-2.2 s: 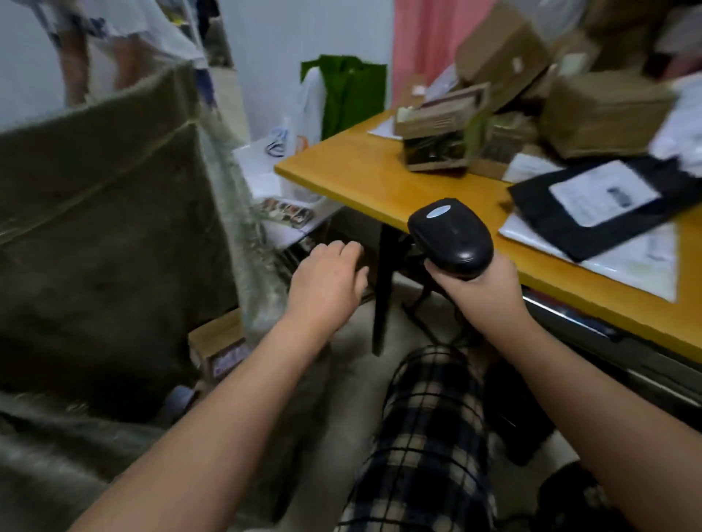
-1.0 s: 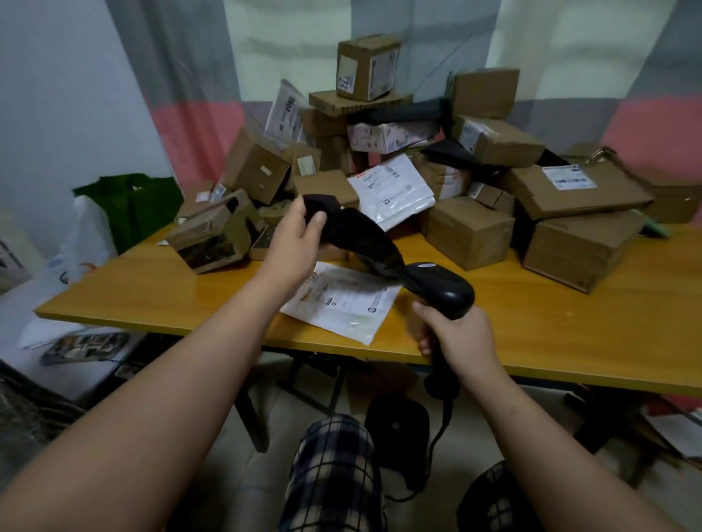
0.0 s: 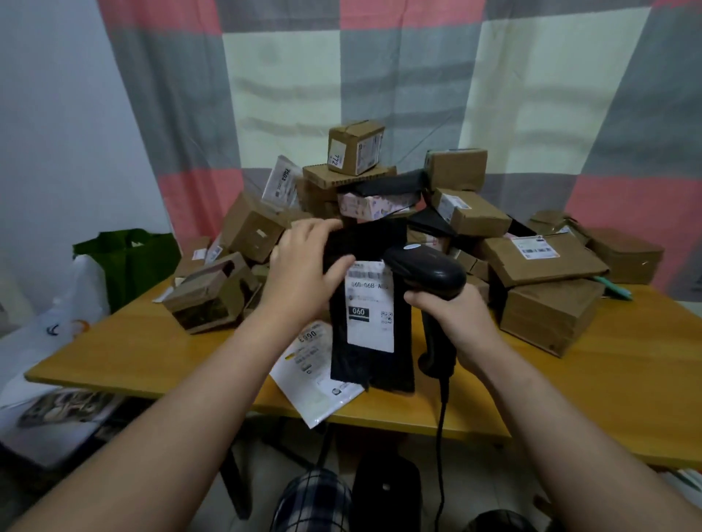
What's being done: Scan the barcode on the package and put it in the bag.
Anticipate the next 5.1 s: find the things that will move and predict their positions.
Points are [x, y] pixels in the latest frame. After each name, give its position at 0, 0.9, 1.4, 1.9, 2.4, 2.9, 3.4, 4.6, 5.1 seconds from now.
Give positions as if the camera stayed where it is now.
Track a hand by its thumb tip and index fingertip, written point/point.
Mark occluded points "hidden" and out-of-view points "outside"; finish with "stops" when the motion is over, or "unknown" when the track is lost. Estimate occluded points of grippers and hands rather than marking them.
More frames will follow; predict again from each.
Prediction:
black barcode scanner: [430, 281] [466, 290] [408, 326] [405, 332] [358, 328] [77, 490] outside [131, 442] [331, 354]
black plastic mailer: [371, 307] [382, 290] [338, 315] [339, 315] [292, 295] outside outside outside outside
left hand: [351, 251]/[337, 216] [365, 301]/[365, 291] [327, 325]/[327, 320] [327, 323]/[326, 316] [283, 317]/[281, 305] outside outside [16, 516]/[5, 502] [264, 388]/[259, 369]
right hand: [404, 294]/[412, 273] [437, 292]/[442, 288] [382, 340]/[391, 351] [381, 343]/[387, 354] [326, 351]/[339, 334] [77, 525]/[66, 507] outside [111, 485]/[128, 437] [313, 384]/[315, 381]

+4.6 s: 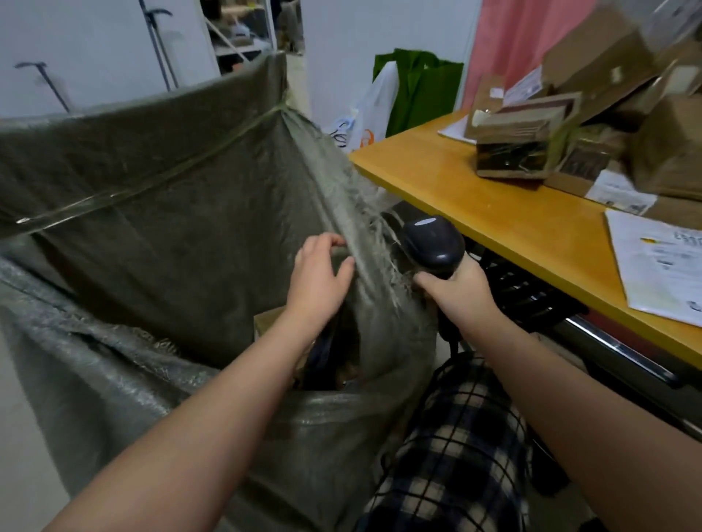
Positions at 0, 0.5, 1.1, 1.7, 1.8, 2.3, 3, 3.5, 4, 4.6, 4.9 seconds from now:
black barcode scanner: [433, 248] outside outside outside outside outside [626, 253] [330, 286] [309, 294] [485, 224] [695, 217]
white padded mailer with yellow mark: [664, 267] [664, 267] outside outside outside outside [499, 199] [254, 261] [235, 314] [243, 354] [243, 354]
left hand: [351, 256]/[343, 243] [619, 266]/[614, 241] outside/[673, 251] outside outside outside [479, 249]/[479, 244] [231, 318]/[230, 317] [213, 335]/[211, 328] [405, 246]/[393, 231] [552, 226]/[539, 188]
right hand: [413, 273]/[427, 243] outside outside outside outside outside [571, 279]/[600, 263] [324, 310]/[330, 286] [295, 315]/[303, 297] [454, 243]/[468, 231] [640, 228]/[651, 223]

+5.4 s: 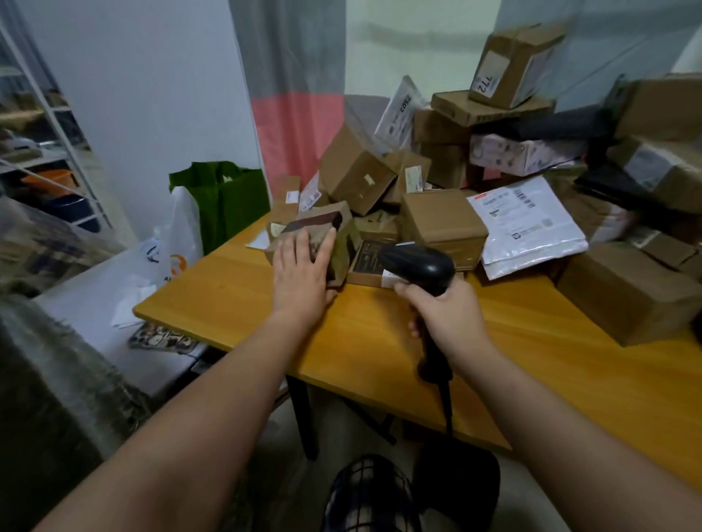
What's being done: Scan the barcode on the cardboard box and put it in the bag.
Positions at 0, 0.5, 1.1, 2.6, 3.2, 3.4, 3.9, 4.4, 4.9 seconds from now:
black barcode scanner: [421, 272] [526, 295] outside [668, 370] [448, 399] [329, 454] [188, 473] [195, 432] [227, 413]
camouflage-patterned cardboard box: [318, 241] [382, 243] [535, 341] [495, 299] [331, 364] [182, 476] [78, 497] outside outside
large grey-green woven sack: [55, 406] [55, 406] [55, 406] [55, 406] [55, 406] [55, 406] [55, 406] outside outside
left hand: [338, 284]/[326, 223] [387, 279]/[341, 217] [543, 356]/[509, 304] [503, 338]/[454, 267] [365, 427]/[271, 372] outside [76, 523]/outside outside outside
right hand: [395, 284]/[404, 281] [484, 304]/[491, 290] [650, 353]/[671, 339] [617, 376]/[631, 403] [430, 442]/[453, 442] [321, 515]/[328, 487] [155, 530]/[190, 469] [174, 493]/[176, 471] [206, 484]/[207, 455]

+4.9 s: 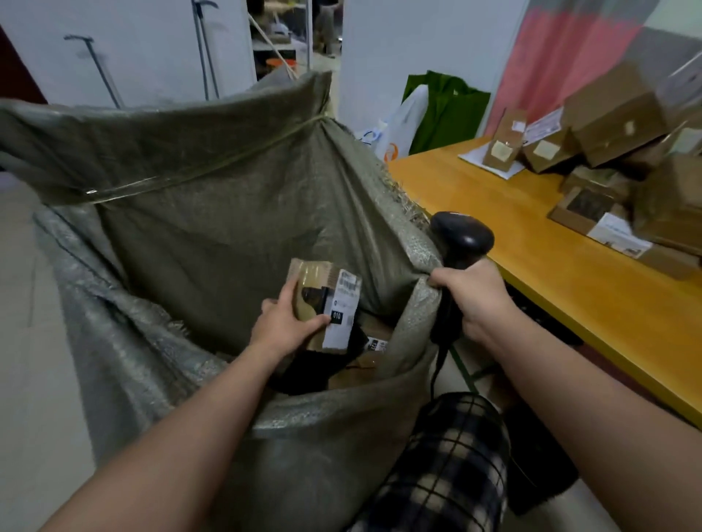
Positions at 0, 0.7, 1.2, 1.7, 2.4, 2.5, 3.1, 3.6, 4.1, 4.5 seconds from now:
black barcode scanner: [461, 243] [502, 267] outside outside outside outside outside outside outside outside
taped brown cardboard box: [671, 203] [671, 203] [671, 203] outside outside outside outside outside stops
large grey-green woven sack: [236, 302] [415, 263] stops
left hand: [331, 315]/[295, 272] [411, 270]/[404, 233] outside outside outside outside outside outside/[678, 222] [695, 297]/[674, 220] [691, 297]/[670, 222]
right hand: [427, 279]/[431, 265] [476, 284]/[488, 274] outside outside outside outside outside outside outside outside

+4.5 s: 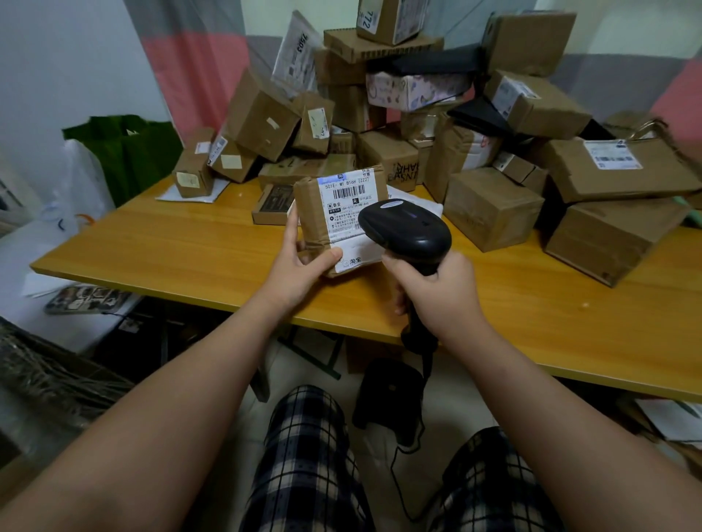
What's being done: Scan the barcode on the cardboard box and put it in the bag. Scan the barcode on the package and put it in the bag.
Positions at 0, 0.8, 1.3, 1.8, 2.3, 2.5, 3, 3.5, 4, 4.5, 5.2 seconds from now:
black barcode scanner: [409, 238] [110, 341] [79, 409] [132, 338] [128, 325] [135, 325] [356, 256] [496, 229] [458, 233] [471, 234] [463, 256]
taped brown cardboard box: [342, 220] outside outside outside [45, 445] [45, 445] hidden hidden hidden hidden hidden
white mailer with red logo: [417, 200] [417, 200] [417, 200] [417, 200] [417, 200] [417, 200] [417, 200] [382, 222] [384, 266] [396, 264] [389, 240]
large grey-green woven sack: [44, 395] [44, 395] [44, 395] outside outside outside [118, 424] stops
left hand: [338, 254]/[299, 202] [48, 416]/outside outside [11, 433]/outside [43, 410]/[6, 389] [51, 374]/[18, 345] [276, 277]/[263, 245] [389, 232]/[391, 207] [352, 251]/[356, 245] [381, 263]/[366, 262] [359, 248]/[358, 243]
right hand: [384, 251]/[393, 273] [107, 383]/[97, 344] [61, 459]/[71, 411] [116, 393]/[123, 358] [120, 368]/[137, 312] [125, 361]/[139, 309] [336, 280]/[342, 282] [465, 239]/[468, 245] [435, 248]/[444, 243] [446, 245]/[454, 241] [430, 269]/[438, 281]

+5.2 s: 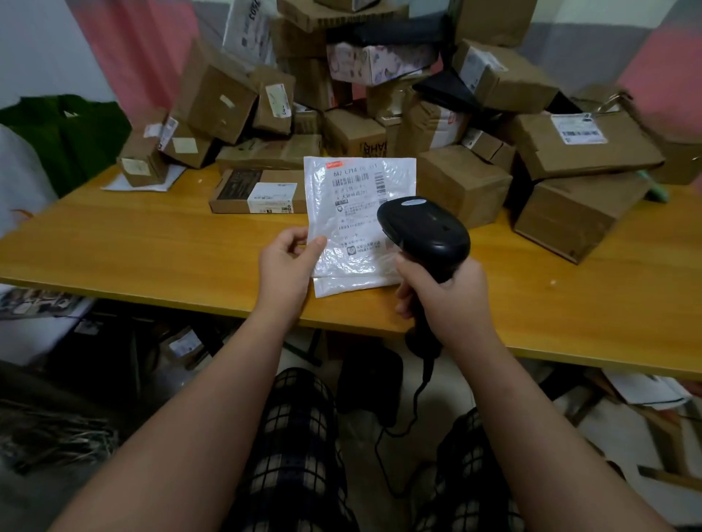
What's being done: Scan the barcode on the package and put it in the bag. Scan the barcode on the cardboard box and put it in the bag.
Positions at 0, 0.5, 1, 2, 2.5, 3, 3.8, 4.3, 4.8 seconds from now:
black barcode scanner: [427, 241] [412, 239] [410, 241] outside outside [50, 360] [390, 197] [392, 211] [436, 276]
white mailer with red logo: [360, 225] [355, 226] [355, 226] outside outside outside hidden hidden hidden
flat cardboard box with black patch: [261, 193] [261, 193] [261, 193] [261, 193] [261, 193] [261, 193] [271, 191] [312, 227] [332, 284]
left hand: [322, 236]/[320, 230] [321, 238]/[319, 231] [322, 238]/[318, 231] outside outside outside [294, 220]/[275, 190] [317, 256]/[301, 222] [307, 336]/[298, 293]
right hand: [392, 257]/[402, 269] [381, 257]/[390, 264] [378, 261]/[389, 272] outside outside [32, 403]/[53, 362] [360, 201]/[364, 205] [361, 208]/[369, 210] [397, 276]/[402, 268]

